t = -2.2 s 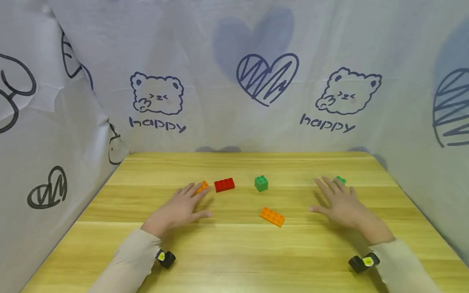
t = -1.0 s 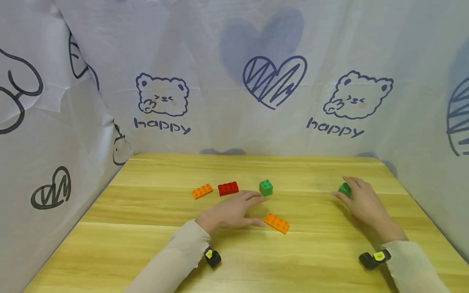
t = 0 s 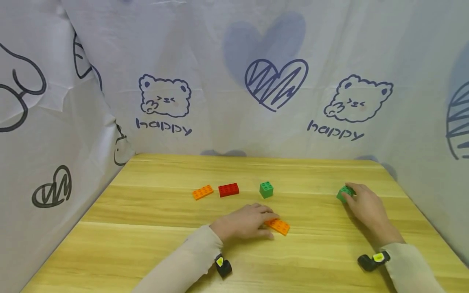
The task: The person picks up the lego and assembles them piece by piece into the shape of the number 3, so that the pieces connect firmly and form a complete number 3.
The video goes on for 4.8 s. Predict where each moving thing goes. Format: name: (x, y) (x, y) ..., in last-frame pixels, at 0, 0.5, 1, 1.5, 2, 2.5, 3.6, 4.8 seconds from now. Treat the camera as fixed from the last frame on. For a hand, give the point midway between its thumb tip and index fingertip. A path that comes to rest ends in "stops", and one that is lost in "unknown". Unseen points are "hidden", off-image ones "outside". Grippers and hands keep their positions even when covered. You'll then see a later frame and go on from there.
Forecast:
flat orange lego plate: (278, 225) (275, 226) (272, 228) (267, 229) (265, 231) stops
square green lego brick: (344, 194) (345, 194) (345, 194) (343, 194) (338, 192) (330, 191) (298, 204) (276, 223)
left hand: (273, 221) (270, 222) (265, 224) (260, 225) stops
right hand: (337, 186) (337, 187) (338, 188) (336, 186) (331, 185) (322, 186) (291, 198) (269, 216)

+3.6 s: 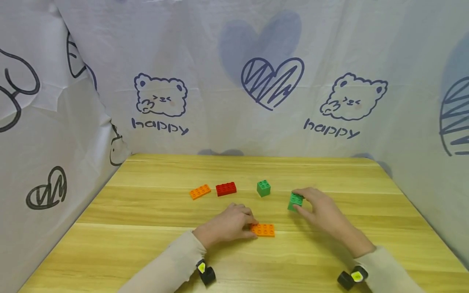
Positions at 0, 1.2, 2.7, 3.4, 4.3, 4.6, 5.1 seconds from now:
square green lego brick: (295, 202) (273, 221) (270, 225) stops
left hand: (255, 227) (255, 226) (255, 226) (255, 227) (251, 212) (246, 201) (233, 188)
right hand: (288, 196) (267, 214) (264, 221) stops

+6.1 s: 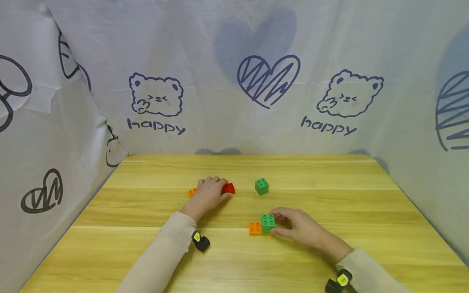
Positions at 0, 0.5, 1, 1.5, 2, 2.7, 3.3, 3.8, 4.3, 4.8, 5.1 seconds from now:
red lego brick: (228, 189) (229, 192) (233, 191) (239, 191) (246, 197) (256, 209) (262, 215) (263, 217) stops
left hand: (229, 186) (229, 189) (235, 189) (241, 189) (248, 195) (259, 208) (264, 213) stops

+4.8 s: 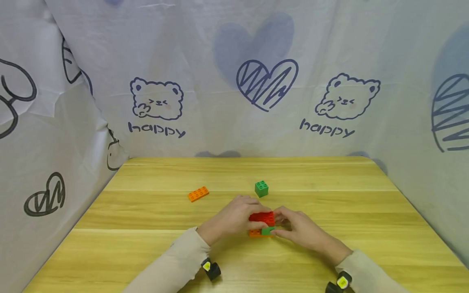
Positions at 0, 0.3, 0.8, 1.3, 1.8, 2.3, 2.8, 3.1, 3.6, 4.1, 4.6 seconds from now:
right hand: (266, 221) (265, 221) (265, 222) (265, 221) (265, 222) (266, 223) (269, 217) (270, 207) (269, 193) (263, 188) (258, 185)

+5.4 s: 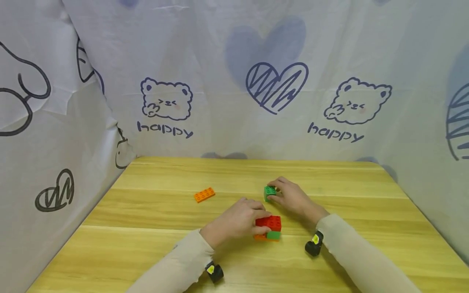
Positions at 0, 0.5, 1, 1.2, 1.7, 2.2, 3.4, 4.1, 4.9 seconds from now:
square green lego brick: (270, 193) (276, 194) (281, 194) (282, 196) (283, 201) (282, 208) (279, 214) stops
right hand: (264, 189) (269, 190) (273, 190) (275, 192) (276, 198) (274, 204) (271, 211) stops

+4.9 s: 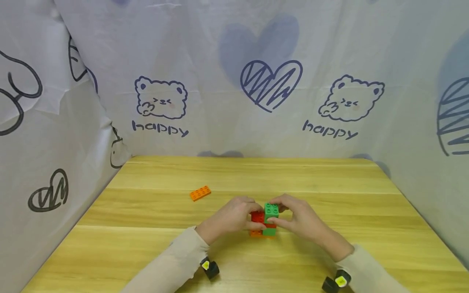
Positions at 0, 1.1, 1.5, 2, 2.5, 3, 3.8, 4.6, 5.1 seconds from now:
left hand: (261, 217) (260, 208) (251, 196) (239, 189) (225, 187) (210, 187) (205, 188) (204, 189) (207, 185)

